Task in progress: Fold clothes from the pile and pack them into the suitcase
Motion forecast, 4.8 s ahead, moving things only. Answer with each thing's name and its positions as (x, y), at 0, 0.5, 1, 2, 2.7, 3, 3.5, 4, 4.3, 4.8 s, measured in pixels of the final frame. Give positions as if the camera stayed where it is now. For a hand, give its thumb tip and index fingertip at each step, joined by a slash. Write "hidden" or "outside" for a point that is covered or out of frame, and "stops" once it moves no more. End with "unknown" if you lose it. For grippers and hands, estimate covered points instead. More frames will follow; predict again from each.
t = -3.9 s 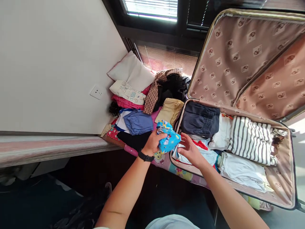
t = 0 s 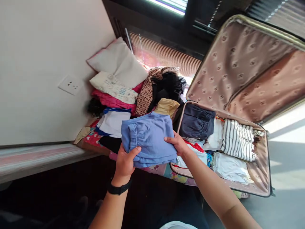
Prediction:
periwinkle blue shorts: (148, 140) (212, 154) (237, 136) (235, 136) stops
white shirt with blue trim: (113, 122) (113, 122) (113, 122) (113, 122) (116, 122) (119, 120) (104, 129) (183, 154) (198, 164) (196, 151)
left hand: (140, 146)/(135, 137) (208, 157)/(201, 146) (240, 142)/(230, 131) (233, 152)/(233, 144) (116, 129)/(116, 132) (111, 125)/(108, 126) (99, 136)/(95, 129) (166, 176)/(168, 156) (192, 169)/(188, 159) (193, 149)/(189, 143)
right hand: (164, 140)/(163, 132) (228, 159)/(221, 149) (254, 144)/(259, 139) (240, 142)/(243, 135) (161, 156)/(157, 154) (154, 153)/(151, 153) (160, 158)/(156, 158) (205, 141)/(187, 141) (215, 163)/(204, 148) (212, 153)/(206, 142)

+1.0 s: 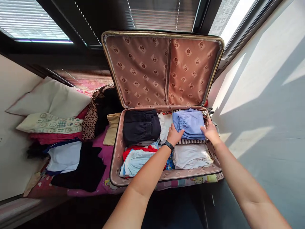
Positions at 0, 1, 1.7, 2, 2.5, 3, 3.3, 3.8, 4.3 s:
white shirt with blue trim: (63, 157) (63, 157) (71, 156) (78, 152) (48, 170) (114, 168) (138, 171) (147, 155) (147, 160)
left hand: (183, 130)/(175, 123) (181, 142)/(182, 133) (58, 165)/(61, 168) (59, 162)/(59, 164) (23, 183)/(23, 176) (68, 203)/(82, 178) (112, 182)/(119, 171) (135, 155)/(133, 151) (132, 164)/(127, 158)
right hand: (199, 126)/(205, 119) (191, 128)/(194, 121) (89, 178)/(88, 177) (83, 179)/(83, 179) (85, 182)/(86, 182) (117, 148)/(108, 154) (138, 165)/(141, 152) (151, 153)/(154, 142) (153, 158)/(157, 148)

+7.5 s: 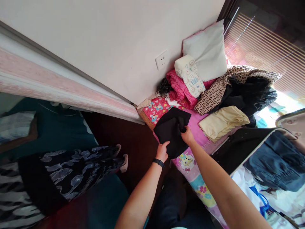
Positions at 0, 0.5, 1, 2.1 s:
black shorts: (172, 131) (189, 134) hidden hidden
left hand: (170, 141)/(168, 138) (165, 130)/(170, 131) unknown
right hand: (179, 131)/(182, 126) (191, 136)/(192, 133) unknown

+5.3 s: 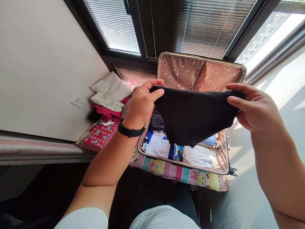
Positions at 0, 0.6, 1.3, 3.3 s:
black shorts: (193, 116) (186, 126) (186, 139) (160, 140)
left hand: (165, 91)/(164, 81) (160, 97)/(158, 99) (203, 115)/(204, 117) (152, 148)/(149, 141)
right hand: (226, 99)/(227, 86) (201, 120)/(207, 126) (205, 143)/(204, 146) (164, 120)/(166, 123)

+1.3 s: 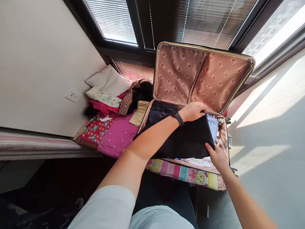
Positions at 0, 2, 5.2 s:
pale yellow folded garment: (140, 113) (140, 113) (196, 153)
black shorts: (183, 138) (158, 139) (157, 141)
left hand: (203, 112)/(204, 114) (149, 146)/(146, 138) (183, 152)/(183, 147)
right hand: (204, 142)/(203, 146) (162, 117)/(164, 119) (216, 156)/(218, 149)

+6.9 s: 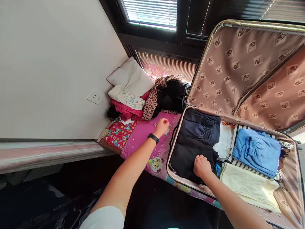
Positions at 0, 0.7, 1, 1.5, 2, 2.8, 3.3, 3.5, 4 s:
long black garment: (171, 96) (172, 95) (166, 108) (166, 119) (166, 122) (165, 140) outside outside outside
brown patterned garment: (151, 102) (151, 102) (148, 109) (156, 105) (151, 113) (142, 190) stops
left hand: (169, 122)/(169, 121) (168, 107)/(169, 106) (166, 124)/(165, 122) (154, 118)/(151, 113) (149, 127)/(145, 118) (162, 128)/(165, 123) (228, 162)/(231, 164) (207, 136)/(216, 135) (195, 128)/(190, 120)
right hand: (198, 164)/(198, 160) (196, 162)/(196, 159) (196, 163)/(196, 159) (196, 163)/(197, 159) (196, 162)/(196, 158) (193, 163)/(195, 156) outside/(234, 226) outside outside

